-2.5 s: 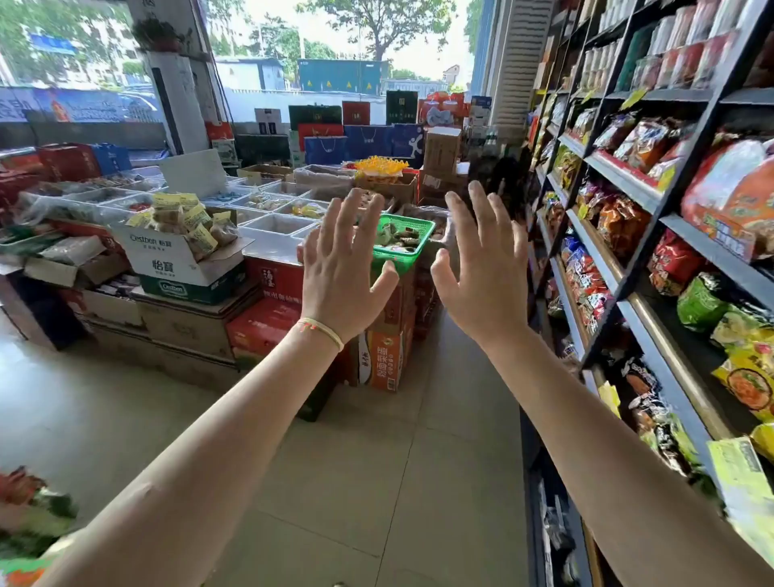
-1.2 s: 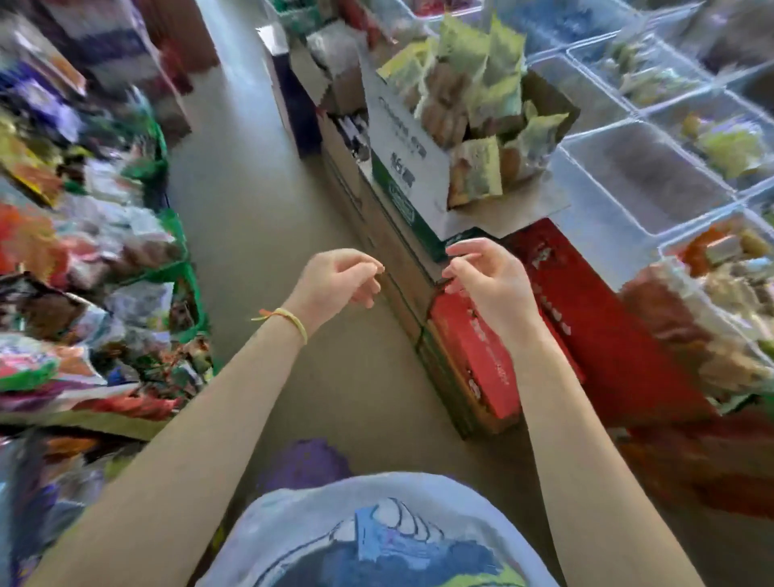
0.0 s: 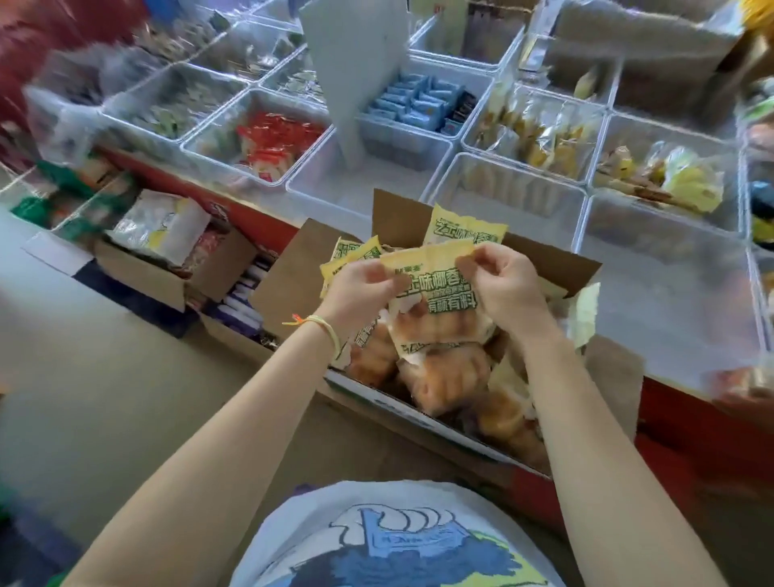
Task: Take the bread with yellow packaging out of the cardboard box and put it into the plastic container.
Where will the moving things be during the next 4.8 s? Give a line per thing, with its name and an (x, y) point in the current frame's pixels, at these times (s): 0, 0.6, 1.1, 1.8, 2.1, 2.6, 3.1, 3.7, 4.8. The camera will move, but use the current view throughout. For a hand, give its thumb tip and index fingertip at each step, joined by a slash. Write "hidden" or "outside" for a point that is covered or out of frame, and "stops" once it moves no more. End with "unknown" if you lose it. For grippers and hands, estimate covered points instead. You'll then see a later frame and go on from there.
yellow-packaged bread: (435, 297) (304, 123) (325, 120) (331, 201) (331, 196) (324, 189) stops
yellow-packaged bread: hidden hidden hidden hidden hidden hidden (455, 237) (379, 134) (346, 185)
left hand: (407, 275)/(399, 283) (290, 128)/(302, 127) (294, 133)/(296, 118) (304, 175)/(310, 151) (320, 182)/(322, 191) (345, 148)/(357, 150) (428, 216)/(444, 203) (358, 122)/(374, 120) (318, 185)/(326, 189)
right hand: (456, 259)/(456, 266) (328, 95)/(353, 97) (318, 122)/(341, 125) (344, 201)/(339, 200) (342, 194)/(339, 191) (365, 114)/(361, 113) (475, 222)/(471, 217) (388, 89)/(409, 86) (351, 174)/(352, 176)

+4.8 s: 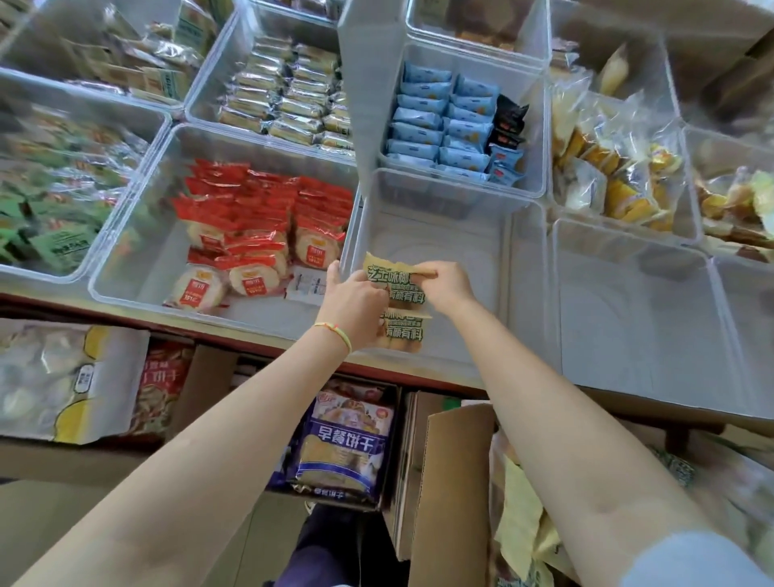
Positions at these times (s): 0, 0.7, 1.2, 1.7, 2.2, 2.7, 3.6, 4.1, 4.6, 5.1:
yellow-packaged bread: (581, 523) (581, 523) (581, 523) (575, 523) (659, 525) (583, 398) (463, 341) (479, 346) stops
yellow-packaged bread: (609, 478) (609, 478) (609, 478) (609, 478) (609, 478) (609, 478) (609, 478) (609, 478) (609, 478) (596, 469)
left hand: (371, 309)/(382, 309) (376, 312)/(384, 297) (494, 326)/(507, 326) (601, 500)/(571, 459) (663, 482)/(649, 485) (554, 330)/(537, 301) (399, 331)/(399, 320) (400, 335)/(404, 324) (503, 341)/(509, 342) (594, 397)/(610, 400)
right hand: (413, 278)/(409, 275) (421, 296)/(407, 294) (531, 307)/(518, 302) (658, 534)/(646, 457) (701, 545)/(680, 437) (581, 345)/(571, 363) (496, 334)/(489, 342) (510, 334)/(503, 338) (594, 313)/(596, 338) (638, 462)/(655, 435)

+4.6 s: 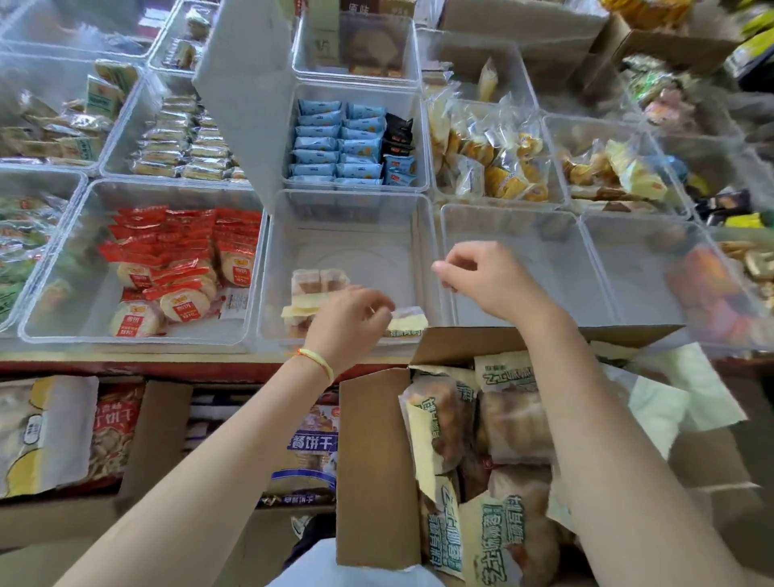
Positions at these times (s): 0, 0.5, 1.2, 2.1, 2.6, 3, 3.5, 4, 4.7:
yellow-packaged bread: (514, 411) (505, 406) (499, 335) (383, 232) (385, 289) (375, 297) stops
yellow-packaged bread: (433, 426) (433, 426) (433, 426) (433, 426) (433, 426) (433, 426) (433, 426) (437, 428) (429, 366)
left hand: (383, 304)/(391, 305) (462, 335)/(478, 335) (450, 267)/(476, 287) (344, 274)/(328, 239) (320, 320)/(334, 299) (319, 301)/(328, 301) (326, 295)/(332, 286) (409, 366)/(411, 377) (439, 433)/(430, 348)
right hand: (436, 264)/(443, 283) (518, 384)/(533, 361) (540, 309)/(554, 303) (396, 217)/(393, 216) (392, 279)/(393, 276) (384, 293)/(389, 286) (398, 259)/(395, 254) (420, 381)/(436, 402) (448, 325)/(432, 341)

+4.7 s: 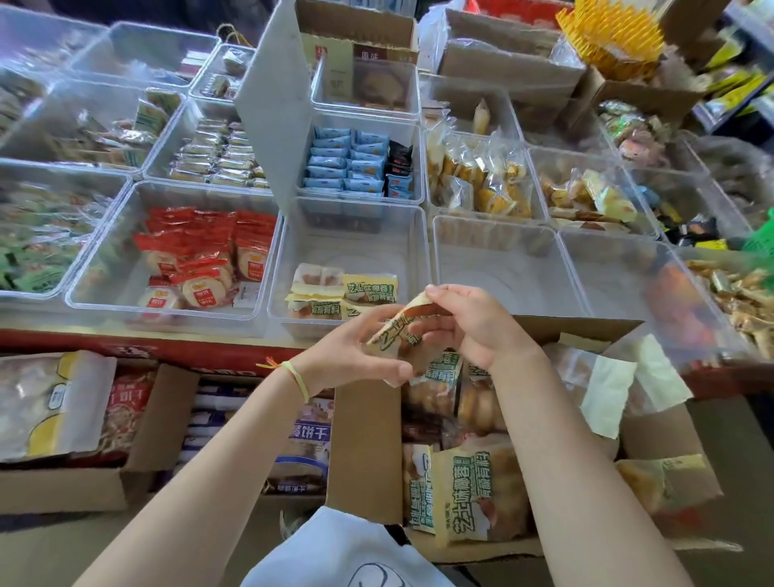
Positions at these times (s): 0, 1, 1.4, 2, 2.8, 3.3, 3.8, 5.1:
yellow-packaged bread: (411, 333) (348, 222) (325, 247) (315, 250) stops
yellow-packaged bread: (483, 402) (483, 402) (483, 402) (483, 402) (483, 402) (483, 402) (483, 402) (408, 267)
left hand: (412, 369)/(411, 311) (288, 253)/(285, 228) (291, 273)/(289, 247) (294, 280)/(289, 247) (296, 279)/(280, 235) (291, 277)/(281, 236) (370, 301)/(367, 304) (397, 289)/(400, 265)
right hand: (425, 290)/(412, 303) (362, 209)/(359, 211) (340, 234)/(333, 233) (336, 249)/(325, 241) (324, 254)/(322, 256) (317, 258)/(317, 251) (378, 312)/(383, 315) (446, 216)/(438, 226)

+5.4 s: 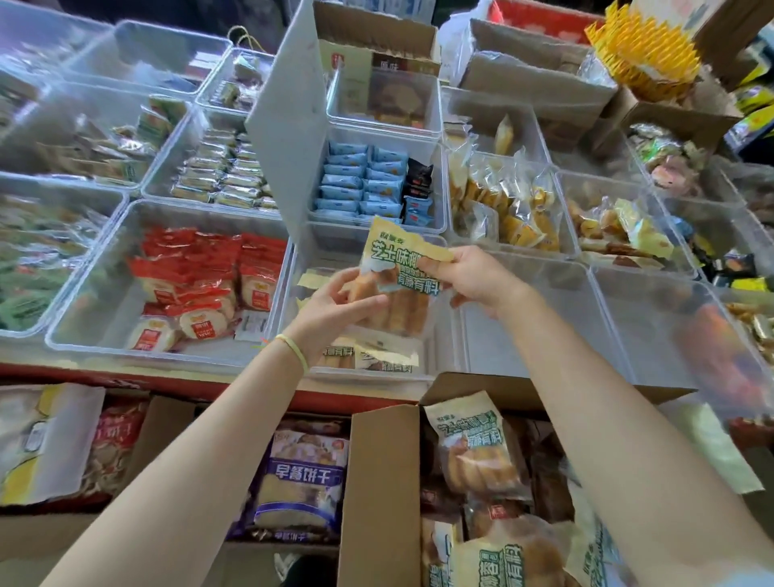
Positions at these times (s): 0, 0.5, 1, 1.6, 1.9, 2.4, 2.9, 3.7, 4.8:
yellow-packaged bread: (399, 278) (389, 269) (382, 282) (392, 276) stops
yellow-packaged bread: (475, 445) (475, 445) (475, 445) (475, 445) (475, 445) (452, 422) (424, 323) (349, 246) (333, 260)
left hand: (388, 300)/(372, 273) (341, 322)/(343, 287) (341, 329)/(346, 295) (406, 344)/(400, 351) (442, 372)/(442, 380) (459, 385)/(460, 387) (419, 352)/(411, 326) (310, 315)/(318, 295) (313, 305)/(305, 278)
right hand: (416, 259)/(417, 267) (405, 255)/(399, 256) (382, 287)/(391, 273) (434, 283)/(435, 292) (505, 372)/(513, 411) (485, 417)/(481, 411) (459, 296)/(462, 299) (370, 232)/(355, 224) (348, 261)/(340, 248)

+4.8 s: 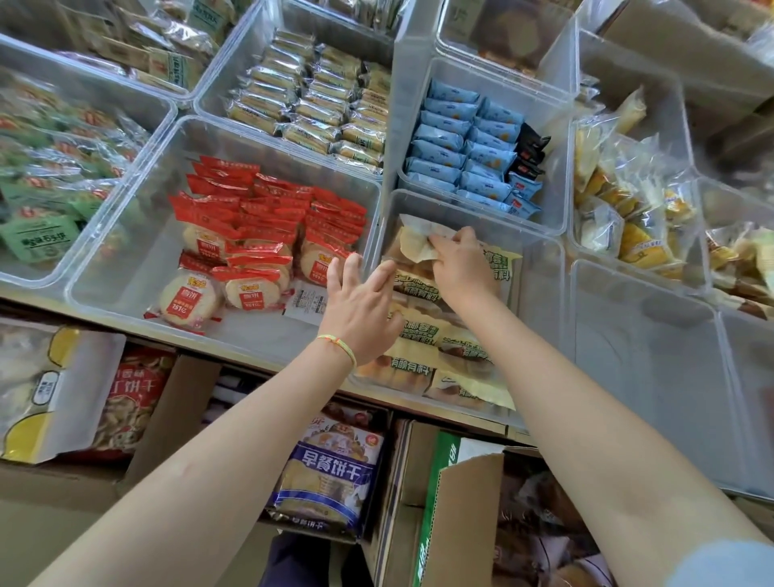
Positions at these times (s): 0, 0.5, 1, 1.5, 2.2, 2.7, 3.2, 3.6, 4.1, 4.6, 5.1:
yellow-packaged bread: outside outside outside outside outside outside outside (701, 521) (640, 391) (574, 269) (581, 277)
left hand: (400, 308)/(391, 268) (411, 317)/(397, 289) (407, 315)/(400, 286) (403, 313)/(398, 271) (510, 399)/(497, 388) outside (561, 569)/(576, 585) (744, 586)/(657, 505) (662, 415)/(625, 378) (483, 275)/(483, 263) (473, 258)/(476, 244)
right hand: (445, 254)/(434, 232) (436, 259)/(427, 239) (438, 255)/(424, 241) (423, 262)/(395, 225) (515, 394)/(515, 413) (635, 561)/(634, 565) outside outside/(767, 508) (685, 417)/(623, 402) (603, 263)/(579, 284) (607, 278)/(586, 279)

